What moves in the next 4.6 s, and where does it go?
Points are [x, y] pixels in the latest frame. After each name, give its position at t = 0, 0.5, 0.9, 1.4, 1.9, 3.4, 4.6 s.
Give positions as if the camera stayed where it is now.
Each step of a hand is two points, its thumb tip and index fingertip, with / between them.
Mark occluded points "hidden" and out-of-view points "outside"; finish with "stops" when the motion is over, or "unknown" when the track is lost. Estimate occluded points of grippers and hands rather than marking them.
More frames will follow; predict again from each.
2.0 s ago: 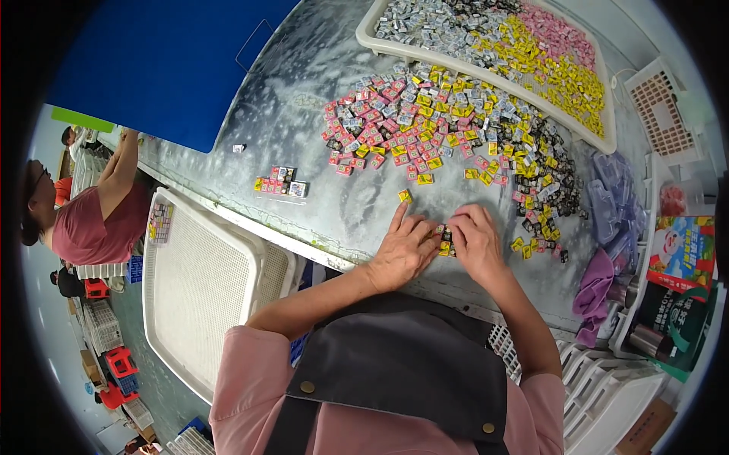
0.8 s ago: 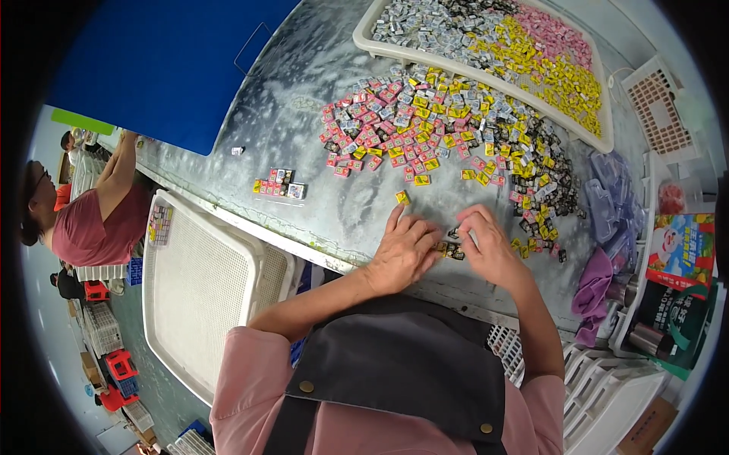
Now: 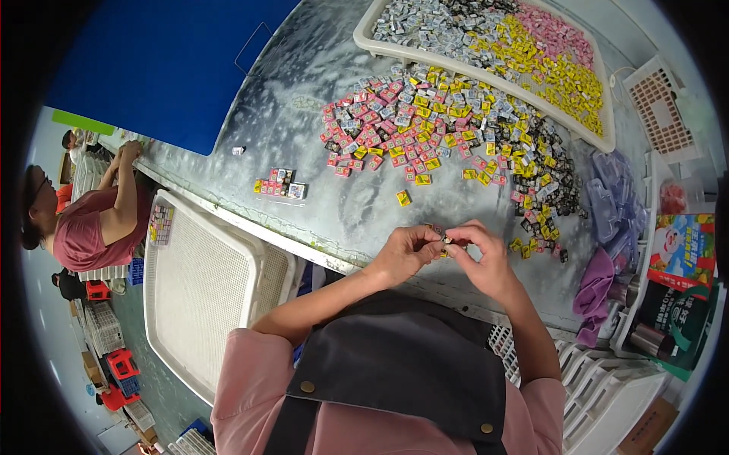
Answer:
clear plastic tray of colourful erasers: [444, 254] [444, 254] [444, 254] [444, 254] [428, 246] [278, 189] [279, 185]
left hand: [442, 244]/[444, 248] [444, 238]/[454, 238] [430, 251]/[435, 234] [428, 258]/[437, 234] [395, 238]/[390, 230] [252, 187]/[255, 187] [415, 231]/[415, 219]
right hand: [452, 248]/[451, 231] [458, 231]/[453, 229] [448, 232]/[453, 230] [458, 234]/[457, 226] [470, 253]/[468, 251] [310, 195]/[310, 204] [509, 221]/[516, 210]

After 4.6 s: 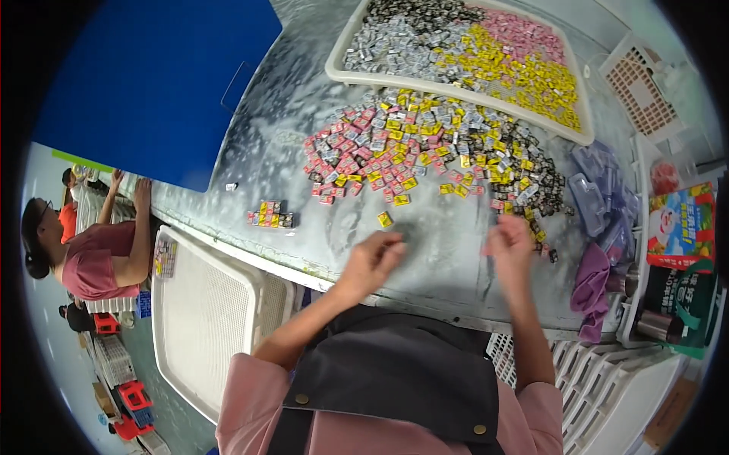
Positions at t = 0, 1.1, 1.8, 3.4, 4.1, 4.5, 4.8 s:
handful of mixed wrapped erasers: hidden hidden hidden hidden [428, 121] [439, 134] [468, 201]
left hand: [400, 249]/[399, 238] [422, 204]/[421, 170] [389, 275]/[387, 257] [428, 220]/[421, 196] [419, 138]/[409, 101] [437, 144]/[437, 125] [456, 221]/[464, 195]
right hand: [493, 229]/[500, 217] [442, 184]/[449, 158] [448, 273]/[452, 263] [452, 134]/[455, 124] [437, 114]/[445, 114] [445, 118]/[439, 124] [472, 195]/[468, 189]

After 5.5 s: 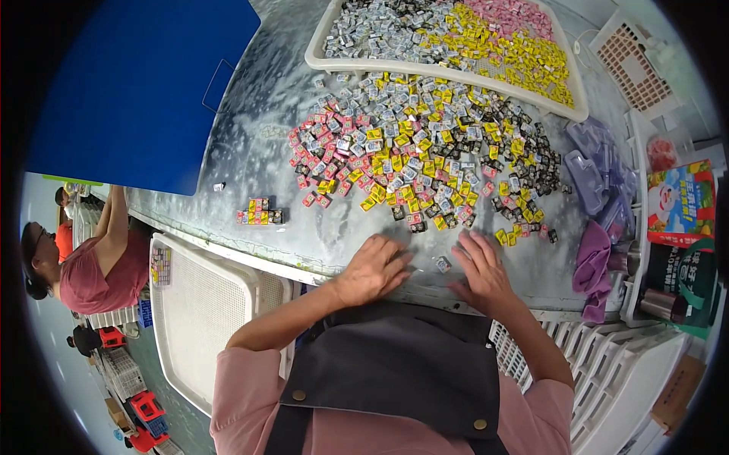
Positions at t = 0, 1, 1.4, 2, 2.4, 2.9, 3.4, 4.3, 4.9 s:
left hand: [404, 273]/[412, 256] [423, 263]/[429, 246] [401, 197]/[399, 175] [398, 200]/[393, 187] [418, 204]/[416, 192] [403, 210]/[402, 191] [405, 206]/[407, 188] [422, 205]/[432, 188] [420, 200]/[428, 184]
right hand: [452, 284]/[454, 249] [446, 198]/[451, 169] [445, 205]/[444, 188] [445, 206]/[446, 188] [446, 210]/[446, 193] [431, 208]/[430, 194] [429, 217]/[420, 197] [449, 200]/[450, 186] [445, 206]/[445, 191]

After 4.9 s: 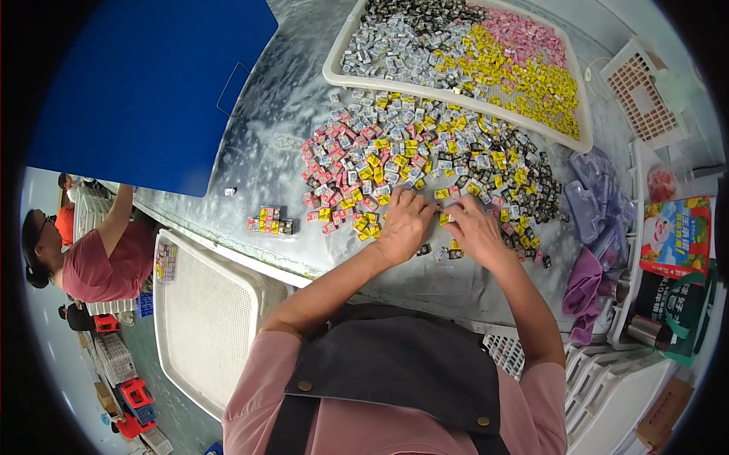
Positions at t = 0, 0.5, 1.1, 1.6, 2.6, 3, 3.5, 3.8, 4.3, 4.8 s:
left hand: [424, 219]/[433, 205] [417, 232]/[422, 214] [426, 223]/[435, 204] [421, 219]/[426, 199] [429, 216]/[439, 198] [429, 216]/[442, 195] [428, 225]/[435, 207] [431, 228]/[440, 209] [434, 227]/[442, 209] [445, 187]/[449, 173]
right hand: [448, 227]/[449, 213] [451, 220]/[453, 207] [453, 222]/[455, 205] [437, 221]/[438, 204] [472, 207]/[472, 201] [469, 226]/[475, 219] [462, 240]/[467, 218] [463, 235]/[470, 219] [470, 233]/[472, 211] [489, 238]/[488, 222]

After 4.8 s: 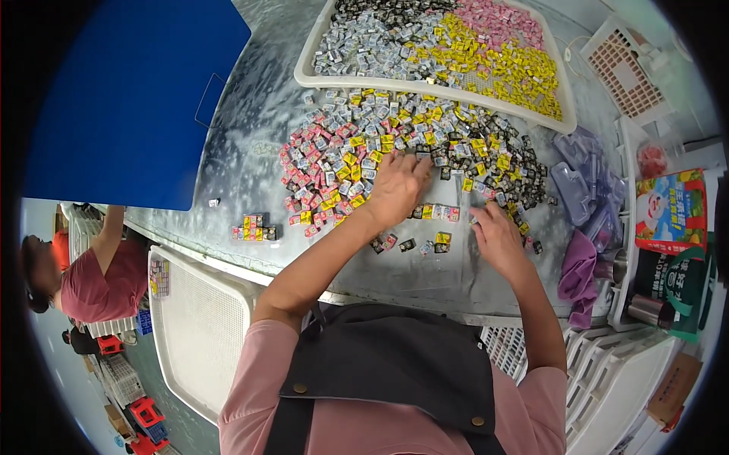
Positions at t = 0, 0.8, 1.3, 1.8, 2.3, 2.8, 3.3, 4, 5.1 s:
long row of wrapped erasers: [437, 213] [437, 213] [437, 213] [437, 213] [437, 213] [437, 213] [437, 213] [438, 211] [428, 272]
left hand: [427, 179]/[429, 164] [426, 251]/[424, 239] [400, 240]/[400, 231] [392, 267]/[404, 252] [373, 243]/[379, 228] [445, 249]/[441, 240] [392, 236]/[394, 226] [407, 217]/[423, 204] [405, 274]/[420, 259]
right hand: [476, 227]/[474, 212] [468, 225]/[465, 208] [441, 248]/[442, 235] [447, 249]/[451, 240] [470, 216]/[471, 208] [465, 225]/[466, 211] [459, 225]/[462, 205] [453, 224]/[450, 207] [438, 282]/[440, 267]

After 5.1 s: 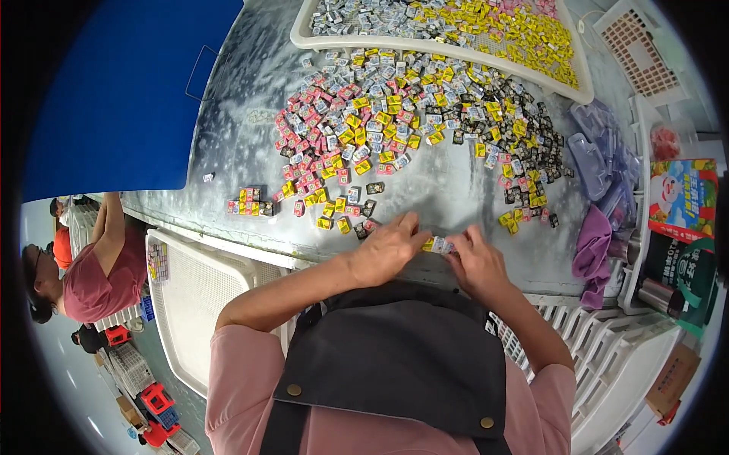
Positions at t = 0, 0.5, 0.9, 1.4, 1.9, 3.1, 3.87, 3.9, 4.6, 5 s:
short row of wrapped erasers: hidden hidden hidden hidden hidden [436, 176] [436, 181] [436, 183] [435, 242] [437, 243]
left hand: [414, 247]/[430, 230] [406, 255]/[421, 237] [396, 259]/[407, 243] [393, 262]/[410, 244] [386, 212]/[390, 199] [409, 188]/[413, 173] [419, 190]/[433, 169] [419, 190]/[433, 169] [419, 250]/[433, 240] [411, 257]/[425, 243]
right hand: [449, 255]/[451, 240] [446, 264]/[445, 248] [458, 274]/[452, 261] [454, 286]/[449, 256] [406, 171]/[402, 158] [436, 147]/[439, 144] [439, 189]/[441, 172] [439, 190]/[441, 173] [440, 249]/[441, 237] [450, 259]/[447, 244]

